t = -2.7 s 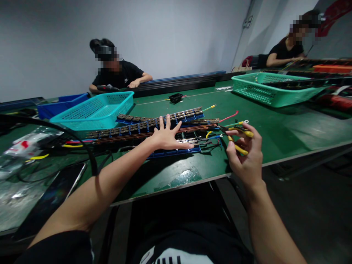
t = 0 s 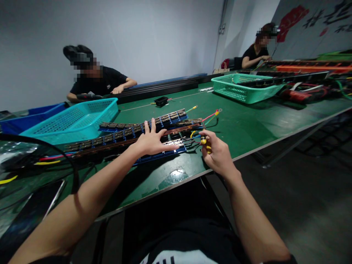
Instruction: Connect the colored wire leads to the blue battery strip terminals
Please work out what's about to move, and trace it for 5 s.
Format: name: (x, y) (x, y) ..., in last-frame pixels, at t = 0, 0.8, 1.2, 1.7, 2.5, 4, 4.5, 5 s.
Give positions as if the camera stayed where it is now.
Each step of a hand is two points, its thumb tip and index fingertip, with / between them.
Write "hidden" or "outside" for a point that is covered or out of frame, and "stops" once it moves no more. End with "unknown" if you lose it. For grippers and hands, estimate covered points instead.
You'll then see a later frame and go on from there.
yellow-handled pliers: (205, 143) (208, 142) (211, 140) (219, 137) (213, 126) (209, 132) (212, 129) (214, 129)
right hand: (206, 148)/(199, 134) (203, 146)/(206, 133) (206, 144)/(210, 129) (211, 143)/(222, 127) (211, 131)/(212, 114) (207, 133)/(202, 123) (209, 133)/(207, 121) (211, 133)/(210, 120)

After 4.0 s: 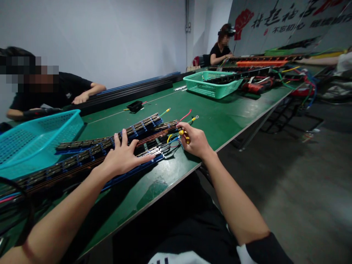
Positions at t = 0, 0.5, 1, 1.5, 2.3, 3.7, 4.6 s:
yellow-handled pliers: (184, 135) (186, 132) (188, 131) (176, 126) (173, 133) (172, 128) (185, 151)
left hand: (154, 154)/(137, 141) (155, 155)/(137, 140) (155, 155)/(138, 140) (162, 153)/(146, 128) (169, 151)/(152, 132) (166, 150)/(152, 135) (167, 151)/(152, 135)
right hand: (183, 136)/(176, 127) (184, 136)/(180, 125) (186, 135)/(183, 124) (175, 132)/(173, 114) (172, 133)/(162, 127) (170, 134)/(168, 122) (190, 154)/(191, 138)

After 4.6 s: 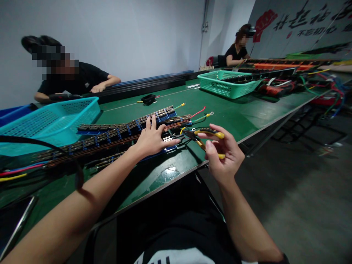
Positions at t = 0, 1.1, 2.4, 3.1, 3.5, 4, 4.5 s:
yellow-handled pliers: (202, 139) (190, 153) (190, 156) (195, 141) (217, 134) (205, 123) (201, 123)
right hand: (208, 142)/(211, 126) (184, 151)/(181, 139) (182, 158)/(173, 150) (192, 142)/(191, 130) (218, 137)/(228, 119) (202, 124)/(205, 110) (197, 126)/(198, 111)

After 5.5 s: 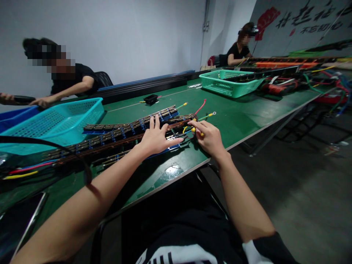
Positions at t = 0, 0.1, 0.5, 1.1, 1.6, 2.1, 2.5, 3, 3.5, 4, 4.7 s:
yellow-handled pliers: (197, 130) (199, 128) (203, 124) (209, 125) (212, 125) (209, 125) (204, 127) (195, 134) (199, 131) (206, 126) (205, 126)
right hand: (199, 131)/(188, 123) (199, 130)/(190, 121) (200, 129)/(197, 117) (201, 128)/(208, 110) (215, 125)/(216, 112) (208, 125)/(209, 113) (200, 128)/(197, 118) (196, 135)/(186, 125) (197, 133)/(191, 122) (202, 128)/(203, 118) (201, 129)/(201, 118)

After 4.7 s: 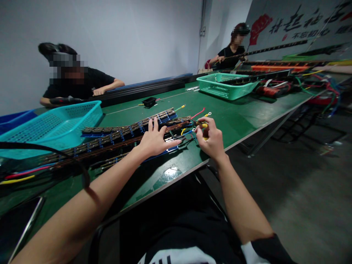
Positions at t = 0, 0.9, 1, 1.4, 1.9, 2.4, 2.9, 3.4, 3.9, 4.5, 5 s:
yellow-handled pliers: (202, 128) (199, 138) (201, 137) (196, 135) (196, 136) (199, 132) (195, 128) (204, 131) (191, 148) (182, 164) (188, 154)
right hand: (199, 131)/(198, 121) (201, 140)/(203, 125) (204, 138)/(205, 124) (197, 136)/(196, 123) (193, 136)/(190, 127) (206, 128)/(203, 117) (201, 120)/(198, 113) (213, 120)/(209, 111) (182, 150)/(178, 138) (168, 175)/(167, 170) (176, 161)/(172, 153)

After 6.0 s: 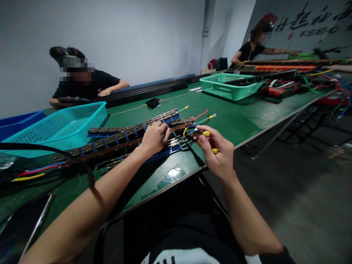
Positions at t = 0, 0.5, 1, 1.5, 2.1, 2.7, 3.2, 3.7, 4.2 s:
yellow-handled pliers: (202, 138) (213, 134) (212, 126) (209, 128) (201, 133) (211, 126) (204, 131) (197, 134) (196, 135)
left hand: (169, 129)/(167, 131) (169, 128)/(166, 130) (171, 129)/(166, 131) (170, 128)/(164, 132) (172, 129)/(165, 134) (175, 129)/(168, 135) stops
right hand: (199, 139)/(197, 128) (225, 128)/(221, 118) (213, 123)/(215, 113) (203, 128)/(204, 121) (198, 134)/(193, 127) (209, 128)/(212, 114) (203, 131)/(196, 124) (201, 136)/(189, 128) (200, 136)/(189, 130)

